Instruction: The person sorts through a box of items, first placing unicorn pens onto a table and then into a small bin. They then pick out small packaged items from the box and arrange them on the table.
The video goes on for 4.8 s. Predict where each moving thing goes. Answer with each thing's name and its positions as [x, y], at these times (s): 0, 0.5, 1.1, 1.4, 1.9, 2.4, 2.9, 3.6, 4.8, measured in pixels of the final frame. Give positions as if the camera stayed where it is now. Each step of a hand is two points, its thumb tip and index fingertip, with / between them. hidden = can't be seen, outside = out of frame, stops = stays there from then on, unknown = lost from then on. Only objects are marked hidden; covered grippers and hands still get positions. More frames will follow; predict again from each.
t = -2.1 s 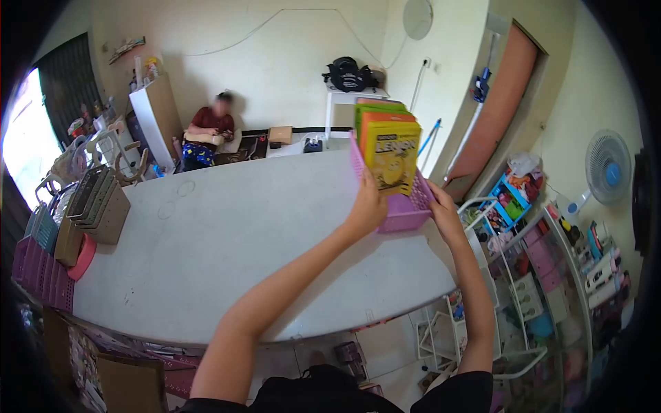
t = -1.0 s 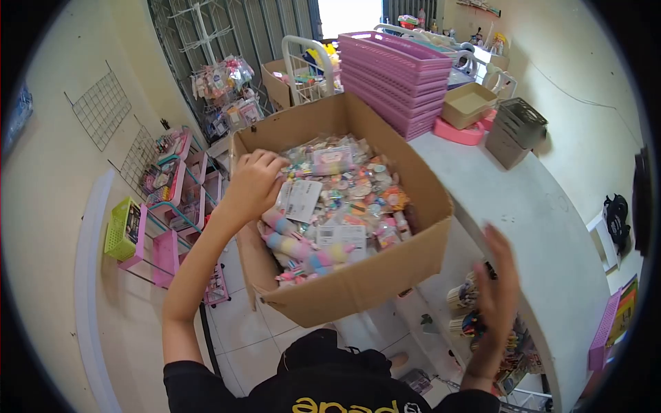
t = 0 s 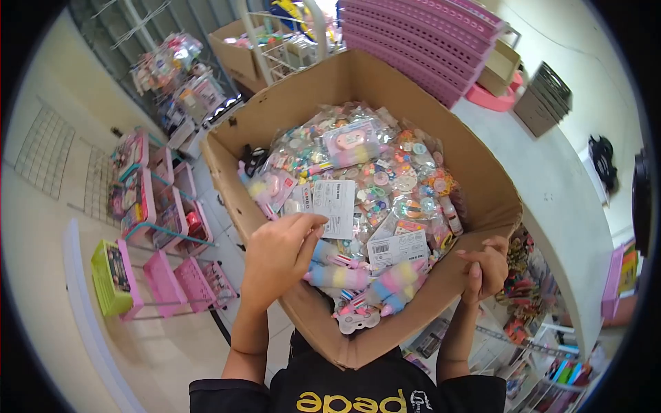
fluffy pastel pen with pink topper: [390, 284] [393, 282] [473, 240] [558, 172] [570, 214] stops
fluffy pastel pen with rainbow topper: [339, 277] [349, 278] [341, 279] [343, 277] [396, 242] [532, 206] [543, 177] [566, 199] [566, 199]
fluffy pastel pen with moon topper: [326, 254] [326, 254] [326, 254] [326, 254] [326, 254] [326, 254] [373, 244] [456, 221] hidden
fluffy pastel unicorn pen: [403, 293] [403, 293] [403, 293] [403, 293] [403, 293] [403, 293] [403, 293] [403, 293] [399, 275]
left hand: [317, 232]/[322, 224] [329, 276]/[323, 261] [317, 293]/[315, 269] [326, 291]/[321, 269] [367, 263]/[366, 234] [511, 250]/[512, 213] [331, 261]/[344, 245] [473, 235]/[475, 200] [328, 269]/[337, 247]
right hand: [470, 264]/[464, 252] [430, 277]/[430, 257] [504, 257]/[508, 235] [555, 183]/[560, 186] [477, 252]/[485, 205] [520, 230]/[505, 197] [544, 195]/[557, 188] [499, 246]/[517, 187] [546, 205]/[558, 178]

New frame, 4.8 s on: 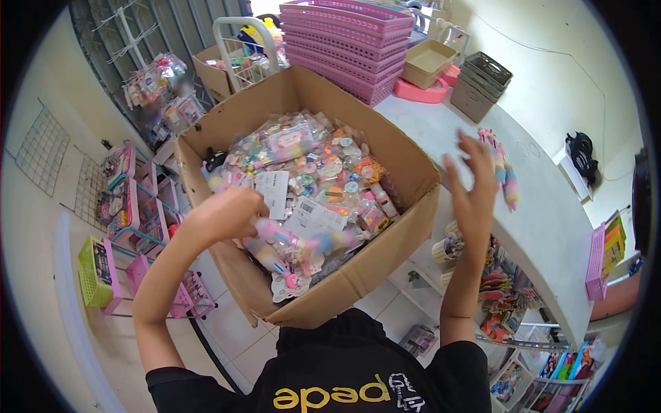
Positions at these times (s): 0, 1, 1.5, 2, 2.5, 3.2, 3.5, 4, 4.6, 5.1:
fluffy pastel unicorn pen: [315, 242] [532, 166] [526, 183] [520, 196] stops
fluffy pastel pen with coral topper: [266, 256] [276, 264] [263, 258] [357, 166] [423, 165] [465, 141] stops
fluffy unicorn pen with teal tip: hidden [319, 243] [319, 243] [319, 243] [319, 243] [332, 216] [323, 165] [470, 132] [485, 144] hidden
clear packet with white barcode label: [315, 220] [315, 220] [315, 220] [315, 220] [315, 220] [315, 220] [315, 220] [305, 246] [362, 213] [366, 212]
left hand: [253, 233]/[262, 216] [258, 256]/[272, 240] [241, 256]/[251, 241] [370, 198]/[359, 186] [441, 183]/[431, 154] [307, 234]/[306, 221] [312, 197]/[302, 178] [297, 230]/[303, 209] [292, 230]/[327, 216] [194, 131]/[202, 120]
right hand: [447, 159]/[460, 134] [530, 160]/[531, 161] [523, 171]/[532, 166] [366, 201]/[375, 146] [416, 207]/[432, 167] [464, 149]/[476, 128] [389, 176]/[388, 154] [476, 125]/[476, 119] [480, 140]/[488, 138] [295, 181]/[295, 167]

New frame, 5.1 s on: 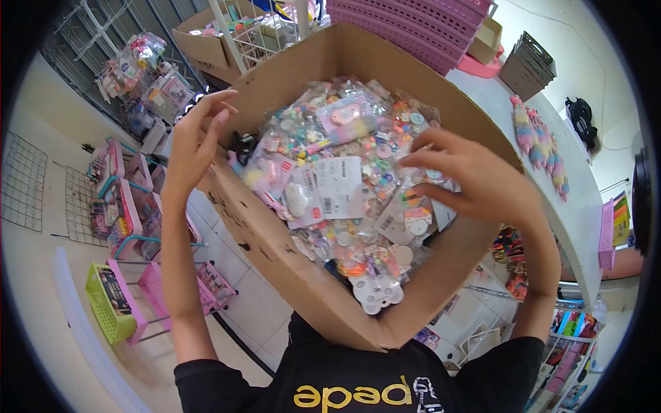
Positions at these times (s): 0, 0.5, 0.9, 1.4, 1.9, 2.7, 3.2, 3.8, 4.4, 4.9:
small gray perforated bin: [534, 57] [534, 57] [534, 57] [534, 57] [534, 57] [534, 57] [534, 57] [534, 57] [531, 55] [565, 47]
fluffy pastel unicorn pen: [253, 178] [253, 174] [265, 171] [573, 162] [551, 145] [542, 140] stops
slim fluffy pastel unicorn pen: [349, 131] [349, 131] [349, 131] [349, 131] [342, 128] [536, 151] [553, 152] hidden hidden hidden
left hand: [230, 116]/[238, 97] [224, 120]/[234, 111] [218, 116]/[230, 106] [304, 134]/[304, 116] [308, 154]/[310, 142] [515, 130]/[550, 121] [416, 73]/[424, 44] [483, 32]/outside [519, 110]/[531, 89] [539, 105]/[553, 78]
right hand: [423, 187]/[416, 167] [256, 190]/[266, 177] [276, 205]/[267, 197] [600, 181]/[568, 156] [550, 151]/[552, 137] [547, 187]/[548, 146] [553, 150]/[556, 148] [465, 3]/outside [529, 59]/[531, 61] [584, 62]/[578, 57]

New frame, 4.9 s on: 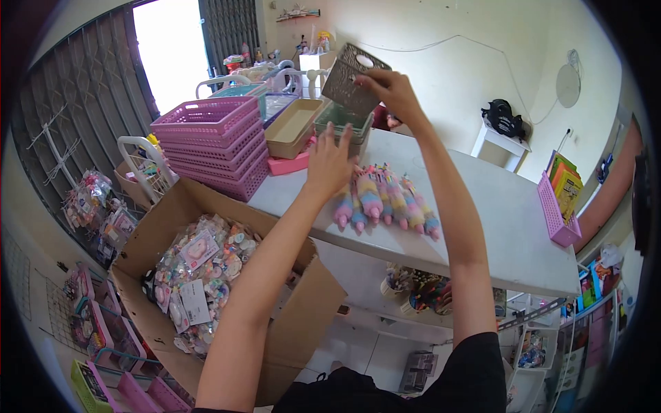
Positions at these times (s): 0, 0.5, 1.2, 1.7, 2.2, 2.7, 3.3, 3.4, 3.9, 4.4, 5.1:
small gray perforated bin: [353, 81] [500, 203] [506, 239] stops
fluffy pastel unicorn pen: [427, 215] [427, 215] [427, 215] [427, 215] [427, 215] [427, 215] [427, 215] [427, 215] [427, 215] [425, 215] [496, 176]
fluffy unicorn pen with teal tip: hidden hidden hidden [521, 223] [526, 207] [489, 216] [495, 221] stops
slim fluffy pastel unicorn pen: hidden hidden hidden hidden hidden hidden [434, 188] [468, 192] [512, 190] [494, 222] [506, 224]
left hand: [355, 162]/[352, 125] [393, 164]/[387, 160] [435, 212]/[418, 205] [507, 234]/[496, 222] [452, 186]/[435, 179] [397, 189]/[392, 177] [435, 190]/[427, 159] [475, 199]/[464, 164] [517, 195]/[511, 177] [428, 195]/[412, 178] [489, 188]/[478, 155]
right hand: [361, 80]/[360, 79] [513, 229]/[510, 222] [515, 257]/[517, 240] [529, 214]/[528, 195] [535, 180]/[530, 180] [490, 200]/[489, 201] [511, 190]/[511, 189] [513, 191]/[511, 185] [525, 179]/[517, 169] [497, 203]/[501, 184] [514, 182]/[513, 166]

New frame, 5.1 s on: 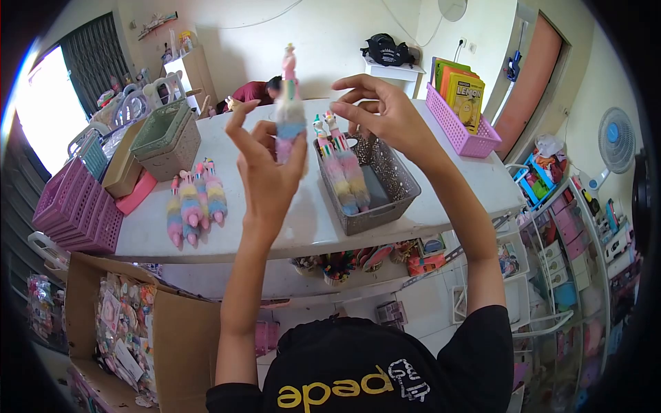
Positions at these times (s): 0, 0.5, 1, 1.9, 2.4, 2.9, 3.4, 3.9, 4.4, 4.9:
fluffy pastel pen with rainbow topper: [215, 195] [215, 195] [234, 181] [292, 145] [360, 120] [345, 175] [351, 176] stops
fluffy pastel unicorn pen: [289, 119] [343, 121] [371, 170] hidden hidden hidden hidden hidden hidden hidden
fluffy pastel unicorn pen: hidden hidden hidden hidden hidden hidden [182, 168] [329, 124] [374, 161] [375, 178]
left hand: [300, 136]/[256, 104] [351, 143]/[312, 99] [215, 180]/[201, 171] [303, 114]/[285, 117] [300, 122]/[304, 104] [197, 193]/[183, 194] [185, 162]/[180, 161] [317, 149]/[312, 121] [194, 174]/[182, 175] [209, 197]/[184, 206]
right hand: [336, 112]/[337, 90] [339, 103]/[340, 97] [353, 142]/[369, 125] [322, 179]/[321, 128] [349, 139]/[360, 115] [350, 188]/[347, 155] [338, 164]/[347, 135] [324, 133]/[326, 123] [370, 142]/[377, 130] [365, 152]/[374, 134]

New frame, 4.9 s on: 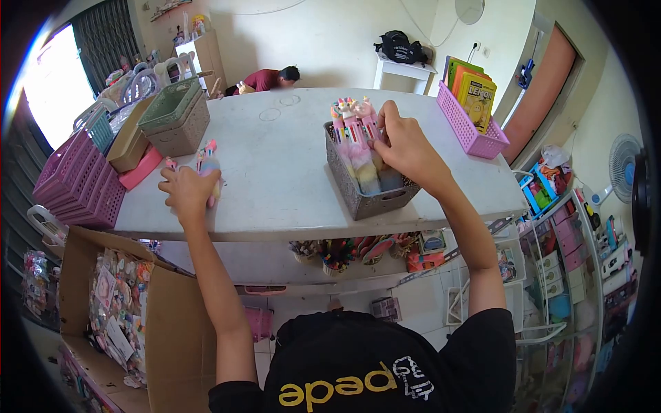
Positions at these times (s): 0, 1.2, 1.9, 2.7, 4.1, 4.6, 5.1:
small gray perforated bin: [372, 176] [372, 176] [372, 176] [372, 176] [385, 180] [472, 186] [514, 184]
fluffy pastel pen with moon topper: hidden [365, 146] [385, 162] hidden [353, 152] [450, 157] [504, 167]
fluffy pastel pen with coral topper: hidden [278, 135] [333, 130] [421, 140] [412, 145] [509, 166] [539, 170]
left hand: [215, 175]/[189, 183] [273, 130]/[280, 146] [295, 125]/[311, 149] [362, 92]/[342, 88] [365, 178]/[336, 154] [469, 201]/[446, 159] [522, 196]/[501, 164]
right hand: [376, 139]/[386, 123] [356, 138]/[362, 121] [359, 124]/[361, 116] [406, 105]/[410, 99] [421, 176]/[413, 160] [501, 205]/[497, 183] [540, 201]/[537, 186]

